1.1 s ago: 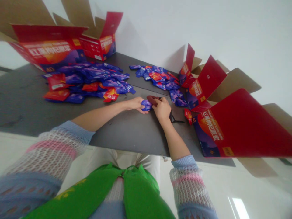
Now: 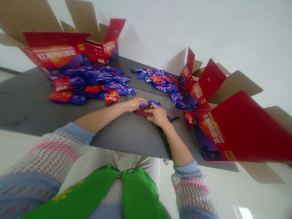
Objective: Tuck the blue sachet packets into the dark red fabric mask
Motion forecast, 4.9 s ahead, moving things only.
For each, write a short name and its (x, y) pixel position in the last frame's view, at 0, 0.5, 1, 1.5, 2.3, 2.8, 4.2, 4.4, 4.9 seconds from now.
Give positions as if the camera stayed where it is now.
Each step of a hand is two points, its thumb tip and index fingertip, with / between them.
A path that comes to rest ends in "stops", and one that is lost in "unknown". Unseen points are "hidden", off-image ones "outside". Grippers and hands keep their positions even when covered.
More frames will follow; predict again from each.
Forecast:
blue sachet packet: (147, 105) (148, 108) (146, 106) (148, 108) (148, 109) (150, 109) (145, 111) (149, 109) (149, 109)
dark red fabric mask with black strap: (146, 113) (163, 104) (148, 109) (160, 104) (156, 106) (161, 102) (151, 108) (160, 105) (162, 103)
left hand: (144, 104)/(149, 104) (144, 104)/(148, 104) (145, 105)/(147, 106) (146, 105)/(150, 105) (149, 110)/(150, 109) (147, 113)/(150, 109) stops
right hand: (148, 116)/(143, 111) (163, 108)/(163, 103) (149, 113)/(147, 108) (160, 108)/(160, 102) (157, 109)/(157, 105) (159, 106)/(160, 100) (150, 110)/(149, 105) (159, 108)/(160, 104) (159, 106)/(161, 101)

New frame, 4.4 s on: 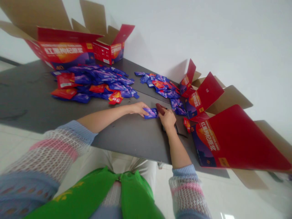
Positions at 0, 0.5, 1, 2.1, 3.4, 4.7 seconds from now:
dark red fabric mask with black strap: (161, 109) (163, 108) (153, 111) (152, 109) (172, 103) (146, 110)
right hand: (159, 112)/(160, 109) (160, 110)/(162, 106) (151, 114)/(151, 108) (151, 112)/(151, 107) (169, 105)/(170, 101) (144, 112)/(142, 109)

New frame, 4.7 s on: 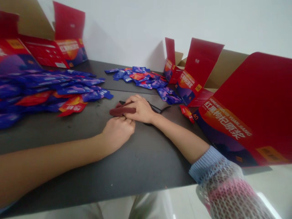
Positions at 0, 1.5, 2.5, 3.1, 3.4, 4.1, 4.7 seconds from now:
blue sachet packet: hidden hidden (131, 114) (133, 118) (132, 113) (135, 111) (135, 109)
dark red fabric mask with black strap: (125, 111) (124, 112) (133, 101) (127, 107) (134, 100) (146, 96) (140, 109)
left hand: (127, 125)/(130, 126) (128, 125)/(131, 125) (127, 126)/(131, 124) (128, 125)/(132, 124) (128, 125)/(132, 124) (129, 123)/(132, 123) (126, 116)/(133, 118)
right hand: (122, 115)/(119, 110) (125, 113)/(123, 110) (132, 103)/(131, 99) (126, 108)/(127, 106) (134, 101)/(136, 101) (146, 98)/(149, 96) (140, 113)/(131, 111)

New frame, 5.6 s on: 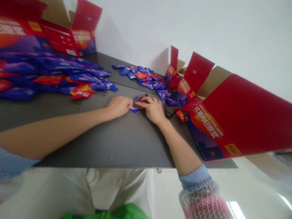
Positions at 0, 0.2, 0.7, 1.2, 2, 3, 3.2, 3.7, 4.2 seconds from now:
blue sachet packet: (135, 105) (137, 103) (136, 104) (135, 100) (134, 101) (132, 99) (128, 103) (131, 106) (131, 103)
dark red fabric mask with black strap: (142, 103) (147, 101) (145, 103) (141, 105) (146, 98) (132, 106) (140, 101) (139, 101) (131, 113)
left hand: (127, 106)/(129, 109) (127, 106)/(129, 109) (126, 106)/(129, 109) (125, 105)/(128, 108) (123, 100)/(133, 94) (120, 100)/(131, 97) (121, 99)/(131, 98) (125, 101)/(133, 100) (125, 100)/(133, 100)
right hand: (145, 106)/(135, 102) (151, 103)/(143, 99) (146, 105)/(142, 101) (148, 109)/(137, 109) (149, 101)/(143, 97) (133, 109)/(129, 104) (141, 103)/(139, 99) (141, 103)/(136, 99) (136, 114)/(129, 120)

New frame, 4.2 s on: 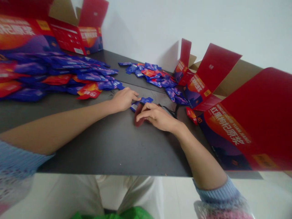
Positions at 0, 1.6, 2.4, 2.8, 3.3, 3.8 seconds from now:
dark red fabric mask with black strap: (140, 114) hidden (142, 113) (140, 116) (151, 105) (149, 107)

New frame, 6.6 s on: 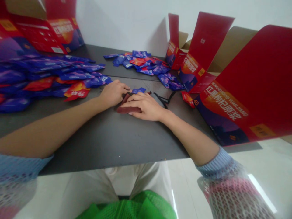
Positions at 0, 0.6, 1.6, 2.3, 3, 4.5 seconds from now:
blue sachet packet: (136, 92) (133, 97) (138, 95) (129, 102) (133, 99) (135, 96)
dark red fabric mask with black strap: (129, 108) (146, 93) (149, 87) (132, 97) (142, 92) (145, 89)
left hand: (125, 93)/(130, 95) (121, 94)/(133, 92) (138, 103)/(134, 92) (133, 92)/(137, 93) (132, 94)/(137, 95) (134, 95)/(136, 93)
right hand: (132, 113)/(122, 107) (146, 97)/(140, 90) (150, 90)/(146, 85) (133, 100)/(127, 94) (142, 95)/(137, 89) (145, 91)/(143, 87)

